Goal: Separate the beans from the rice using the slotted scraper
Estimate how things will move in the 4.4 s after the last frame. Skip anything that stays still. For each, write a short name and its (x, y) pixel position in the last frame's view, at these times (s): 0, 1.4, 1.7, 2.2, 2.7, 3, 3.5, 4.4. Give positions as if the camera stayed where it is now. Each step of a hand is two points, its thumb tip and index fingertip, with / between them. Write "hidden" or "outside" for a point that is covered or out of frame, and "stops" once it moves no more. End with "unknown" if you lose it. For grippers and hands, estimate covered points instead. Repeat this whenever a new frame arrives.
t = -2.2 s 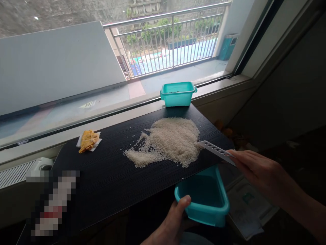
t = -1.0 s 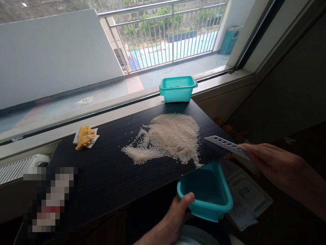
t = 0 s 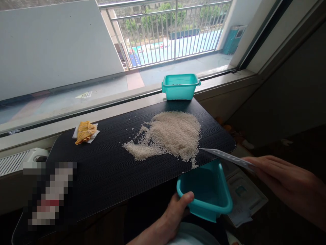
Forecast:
white slotted scraper: (228, 158) (216, 171) (212, 170) (216, 174) (221, 179) (216, 156) (218, 160) (208, 164)
teal plastic tub: (205, 191) (201, 196) (201, 196) (201, 199) (201, 195) stops
left hand: (192, 190)/(192, 184) (186, 193)/(190, 187) (186, 194)/(189, 185) (187, 195)/(189, 190) (187, 193)/(191, 187) (186, 193)/(191, 190) stops
right hand: (254, 171)/(236, 160) (248, 185)/(227, 174) (242, 182)/(222, 172) unknown

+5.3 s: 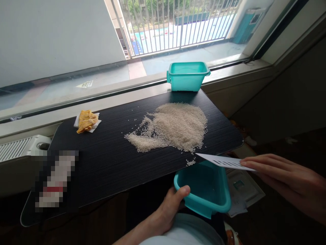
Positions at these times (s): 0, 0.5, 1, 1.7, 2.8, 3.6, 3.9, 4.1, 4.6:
white slotted scraper: (226, 162) (220, 170) (232, 156) (228, 149) (234, 164) (233, 161) (240, 168) (227, 157) (210, 169)
teal plastic tub: (203, 188) (198, 191) (201, 188) (208, 189) (208, 189) (208, 188) (209, 187) (207, 189) (195, 194)
left hand: (189, 184)/(192, 183) (180, 181)/(185, 188) (176, 174)/(188, 182) (183, 174)/(196, 182) (184, 175)/(196, 180) (185, 175)/(197, 179) (189, 175)/(198, 178) (186, 176)/(196, 180) (173, 179)/(189, 185)
right hand: (258, 178)/(238, 166) (246, 175)/(227, 169) (266, 167)/(246, 157) (256, 156)/(238, 153) (266, 172)/(248, 166) (266, 166)/(246, 160) (279, 176)/(258, 170) (258, 168)/(240, 162) (237, 173)/(219, 168)

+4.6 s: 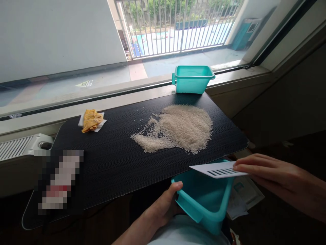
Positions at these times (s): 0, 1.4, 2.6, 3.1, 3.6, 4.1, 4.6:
white slotted scraper: (220, 169) (226, 160) (217, 167) (226, 168) (176, 153) (127, 139) (131, 132)
teal plastic tub: (203, 195) (207, 192) (203, 192) (204, 192) (200, 196) (195, 190) (179, 184)
left hand: (182, 180)/(195, 186) (186, 177)/(198, 181) (184, 178)/(194, 183) (186, 178)/(197, 184) (178, 183)/(187, 186) (171, 192)/(174, 189) (170, 190)/(170, 185)
right hand: (248, 174)/(229, 169) (258, 170)/(239, 163) (245, 170)/(228, 166) (254, 171)/(236, 167) unknown

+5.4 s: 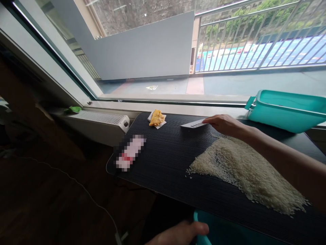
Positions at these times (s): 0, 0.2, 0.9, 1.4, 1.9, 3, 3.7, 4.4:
white slotted scraper: (195, 125) (210, 141) (180, 168) (204, 171) (212, 194) (218, 223) (218, 221) (207, 203)
teal plastic tub: (236, 241) (239, 243) outside outside (212, 244) (209, 244) outside outside
pile of white rice: (247, 168) (247, 168) (262, 171) (253, 175) stops
right hand: (210, 121)/(200, 124) (226, 140)/(212, 142) (195, 153)/(184, 163) (229, 164)/(210, 164) (253, 217)/(223, 193) outside/(232, 229) outside/(233, 231) (250, 225)/(219, 216)

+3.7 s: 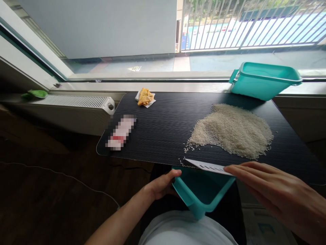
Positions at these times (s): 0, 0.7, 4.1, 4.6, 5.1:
white slotted scraper: (209, 167) (200, 157) hidden (216, 173) (220, 182)
right hand: (245, 174)/(221, 171) (234, 164)/(210, 164) unknown

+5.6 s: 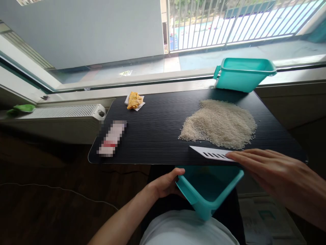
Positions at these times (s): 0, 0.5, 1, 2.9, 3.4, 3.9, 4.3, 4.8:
white slotted scraper: (214, 153) (276, 149) (278, 158) (285, 153) (277, 107) (238, 107) (226, 106) (262, 109)
teal plastic tub: (209, 189) (252, 194) (258, 192) (251, 195) (251, 194) (247, 193) (246, 195) (248, 196)
pile of white rice: (222, 125) (222, 125) (222, 125) (222, 125) (222, 125) (214, 125) (210, 125) (215, 126)
left hand: (186, 169)/(190, 176) (228, 172)/(229, 181) (239, 174)/(238, 179) (230, 173)/(232, 181) (226, 171)/(229, 181) (222, 171)/(225, 180) stops
right hand: (251, 170)/(221, 165) (323, 157)/(291, 151) outside/(290, 159) outside/(294, 151) (274, 103)/(271, 109) (235, 113)/(236, 117) (216, 122)/(220, 115) (276, 98)/(267, 106)

